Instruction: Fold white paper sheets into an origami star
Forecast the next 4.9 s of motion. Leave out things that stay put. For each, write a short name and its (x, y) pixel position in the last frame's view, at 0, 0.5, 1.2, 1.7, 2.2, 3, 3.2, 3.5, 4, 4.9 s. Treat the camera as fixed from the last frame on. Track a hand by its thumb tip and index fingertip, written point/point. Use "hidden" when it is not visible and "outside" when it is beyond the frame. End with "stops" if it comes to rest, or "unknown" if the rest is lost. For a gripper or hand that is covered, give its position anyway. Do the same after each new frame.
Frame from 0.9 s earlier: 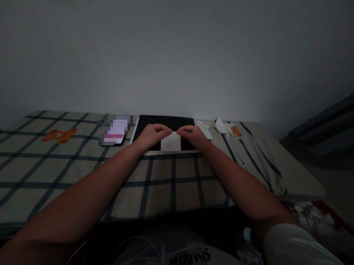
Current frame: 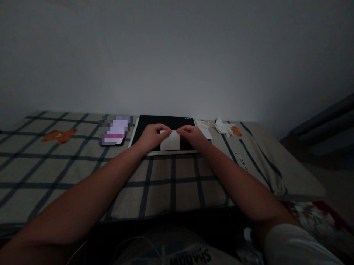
white paper sheet: (170, 141) (170, 136) (168, 134) (170, 136) (170, 139) (174, 128) (174, 128) (173, 127) (175, 124) (175, 122)
left hand: (171, 131)/(171, 133) (169, 128)/(168, 129) (164, 126)/(163, 127) (168, 128)/(167, 129) (170, 128)/(170, 128) (165, 121)/(164, 128) (165, 122)/(163, 129) (166, 123)/(164, 127) (167, 129)/(165, 126) (168, 129)/(165, 124)
right hand: (176, 131)/(176, 134) (175, 134)/(175, 135) (175, 135)/(175, 135) (177, 132)/(177, 134) (177, 133)/(176, 135) (181, 126)/(181, 127) (182, 126)/(182, 126) (182, 127)/(181, 126) (181, 128)/(181, 122) (180, 128)/(183, 127)

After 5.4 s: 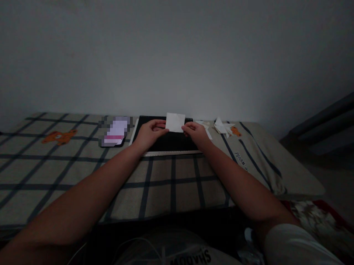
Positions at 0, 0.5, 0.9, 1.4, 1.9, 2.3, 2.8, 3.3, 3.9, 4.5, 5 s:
white paper sheet: (175, 123) (175, 126) (174, 127) (175, 131) (173, 130) stops
left hand: (169, 131)/(166, 123) (167, 126)/(165, 125) (167, 127)/(164, 125) (171, 130)/(170, 126) (170, 130)/(166, 124) (170, 130)/(167, 124) (170, 130)/(169, 124) (164, 126)/(164, 122) (166, 125)/(167, 125) (162, 123)/(161, 125) (160, 127)/(161, 126)
right hand: (182, 127)/(184, 129) (183, 124)/(186, 124) (181, 127)/(185, 123) (178, 129)/(180, 126) (176, 131)/(176, 126) (179, 129)/(177, 126) (176, 132)/(175, 126) (182, 127)/(180, 128) (179, 128)/(178, 129) (186, 125)/(185, 127) (187, 127)/(186, 124)

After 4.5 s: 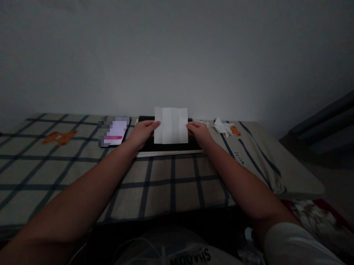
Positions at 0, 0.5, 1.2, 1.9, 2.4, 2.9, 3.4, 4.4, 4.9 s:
white paper sheet: (171, 126) (172, 128) (172, 137) (172, 135) (171, 137) (173, 137) (173, 135) (175, 128) (173, 132)
left hand: (161, 123)/(161, 125) (160, 127)/(160, 126) (164, 133)/(168, 128) (171, 132)/(167, 135) (170, 128)/(168, 132) (169, 126)/(168, 131) (167, 125)/(166, 129) (169, 130)/(168, 132) (166, 127)/(167, 129)
right hand: (185, 125)/(185, 127) (186, 127)/(185, 124) (182, 128)/(182, 121) (180, 127)/(179, 129) (177, 128)/(177, 131) (178, 128)/(178, 132) (178, 128)/(178, 130) (180, 126)/(181, 128) (178, 130)/(179, 131)

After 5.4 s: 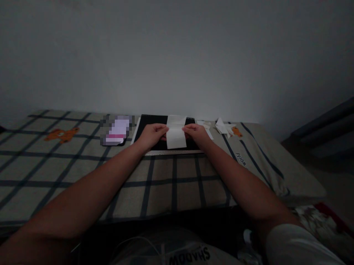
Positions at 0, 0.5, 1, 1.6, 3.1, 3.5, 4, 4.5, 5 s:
white paper sheet: (176, 131) (177, 128) (177, 124) (179, 123) (170, 139) stops
left hand: (170, 129)/(170, 130) (172, 131)/(170, 133) (173, 130)/(172, 132) (173, 133)/(171, 134) (165, 134)/(167, 132) (167, 145)/(168, 140) (163, 137)/(165, 140) (165, 133)/(163, 133) (169, 133)/(164, 136)
right hand: (182, 129)/(182, 129) (183, 126)/(183, 127) (181, 128)/(183, 129) (182, 126)/(184, 128) (178, 148)/(175, 142) (178, 146)/(177, 142) (181, 141)/(181, 145) stops

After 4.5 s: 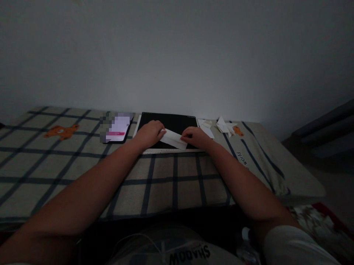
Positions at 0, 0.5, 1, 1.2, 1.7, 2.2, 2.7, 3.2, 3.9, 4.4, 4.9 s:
left hand: (165, 131)/(164, 131) (170, 132)/(165, 134) (172, 137)/(170, 129) (171, 138)/(172, 129) (173, 142)/(173, 130) (171, 137)/(173, 130) (170, 138)/(172, 129) (172, 141)/(176, 132) stops
right hand: (182, 138)/(182, 140) (180, 139)/(182, 142) (174, 144)/(175, 145) (177, 144)/(175, 146) (178, 142)/(176, 145) (176, 140)/(172, 137) (177, 139)/(173, 133) (179, 137)/(175, 129) (179, 138)/(175, 133) (178, 138)/(175, 133) (180, 135)/(175, 132)

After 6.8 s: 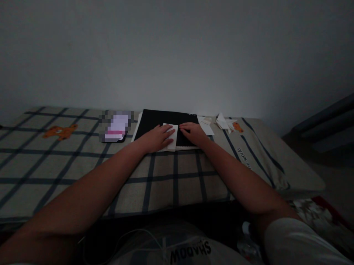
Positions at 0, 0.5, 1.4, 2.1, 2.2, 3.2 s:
right hand: (181, 129)/(177, 129) (177, 135)/(174, 129) (175, 141)/(171, 128) (176, 140)/(172, 136) stops

